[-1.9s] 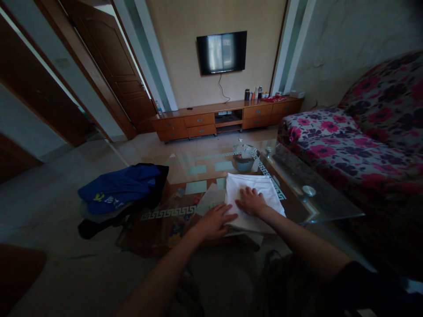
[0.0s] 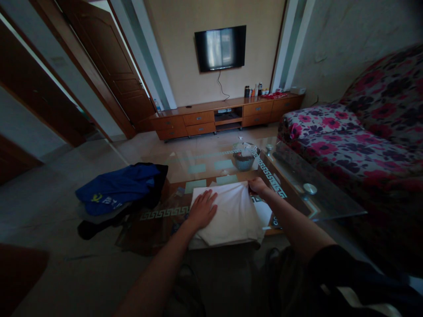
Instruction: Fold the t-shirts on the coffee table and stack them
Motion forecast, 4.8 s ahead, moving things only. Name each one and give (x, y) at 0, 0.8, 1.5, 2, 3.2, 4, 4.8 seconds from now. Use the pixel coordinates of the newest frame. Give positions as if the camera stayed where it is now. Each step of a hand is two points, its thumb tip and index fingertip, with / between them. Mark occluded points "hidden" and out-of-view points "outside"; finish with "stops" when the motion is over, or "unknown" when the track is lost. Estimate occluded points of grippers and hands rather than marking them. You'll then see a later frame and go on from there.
right hand: (245, 179)/(247, 187) (242, 199)/(253, 202) (249, 212)/(258, 212) (252, 224)/(260, 222) (265, 238)/(274, 234) (268, 247)/(267, 239) (242, 210)/(238, 195)

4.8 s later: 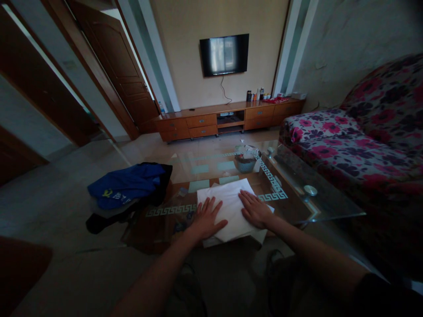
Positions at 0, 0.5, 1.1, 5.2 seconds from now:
white t-shirt: (231, 210) (251, 208) (266, 202) (312, 187)
blue Yantai marathon t-shirt: (126, 185) (126, 185) (126, 185) (225, 200)
left hand: (226, 223)/(222, 204) (224, 215)/(222, 202) (226, 216)/(225, 218) unknown
right hand: (244, 209)/(240, 195) (236, 202)/(245, 190) (240, 200)/(250, 190) (254, 190)/(254, 179)

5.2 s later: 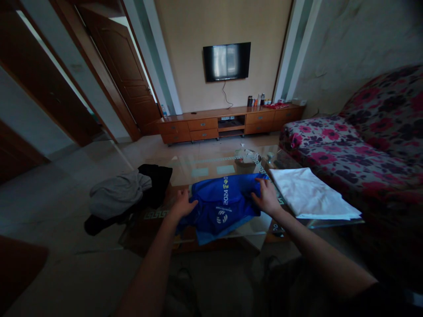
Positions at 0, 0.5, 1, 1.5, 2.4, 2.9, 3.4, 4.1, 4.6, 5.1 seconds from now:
blue Yantai marathon t-shirt: (223, 204) (224, 203) (224, 204) (226, 208) (221, 213) (219, 212) (220, 220) (233, 223) (232, 228) (231, 222)
right hand: (252, 195)/(253, 184) (239, 220)/(229, 202) (240, 214)/(232, 197) (229, 208)/(238, 202) (260, 184)/(259, 185) (290, 168)/(290, 155) (330, 123)/(329, 128) (386, 113)/(368, 125) (379, 94)/(361, 113) (405, 99)/(379, 108)

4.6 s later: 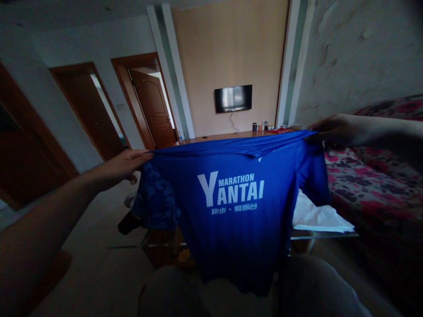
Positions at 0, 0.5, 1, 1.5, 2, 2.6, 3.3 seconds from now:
blue Yantai marathon t-shirt: (231, 204) (230, 196) (230, 198) (229, 198) (231, 211) (232, 216) (232, 217)
left hand: (155, 156)/(157, 162) (146, 160)/(144, 169) (153, 160)/(151, 166) (187, 165)/(182, 168) (200, 179)/(195, 182) (216, 189)/(217, 188) (213, 188)/(212, 187)
right hand: (303, 136)/(304, 144) (306, 140)/(303, 143) (307, 147)/(308, 150) (272, 162)/(274, 167) (257, 175)/(261, 179) (241, 185)/(240, 182) (242, 186)/(245, 185)

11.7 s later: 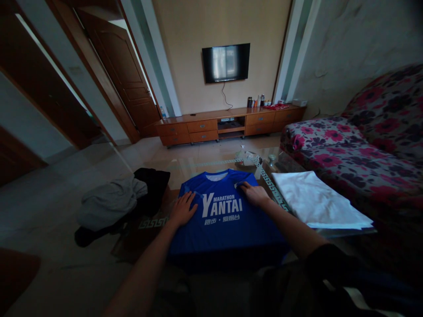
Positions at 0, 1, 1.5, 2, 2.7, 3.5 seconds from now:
blue Yantai marathon t-shirt: (223, 217) (223, 218) (223, 218) (223, 218) (223, 216) (221, 209)
left hand: (197, 205)/(195, 194) (197, 205)/(195, 195) (197, 203)/(194, 195) (196, 200)/(190, 190) (201, 188)/(197, 181) (201, 177)/(197, 171)
right hand: (248, 192)/(239, 186) (271, 204)/(267, 199) (255, 189)/(252, 184) (241, 197)/(241, 185) (233, 181)/(236, 174) (230, 172)/(234, 165)

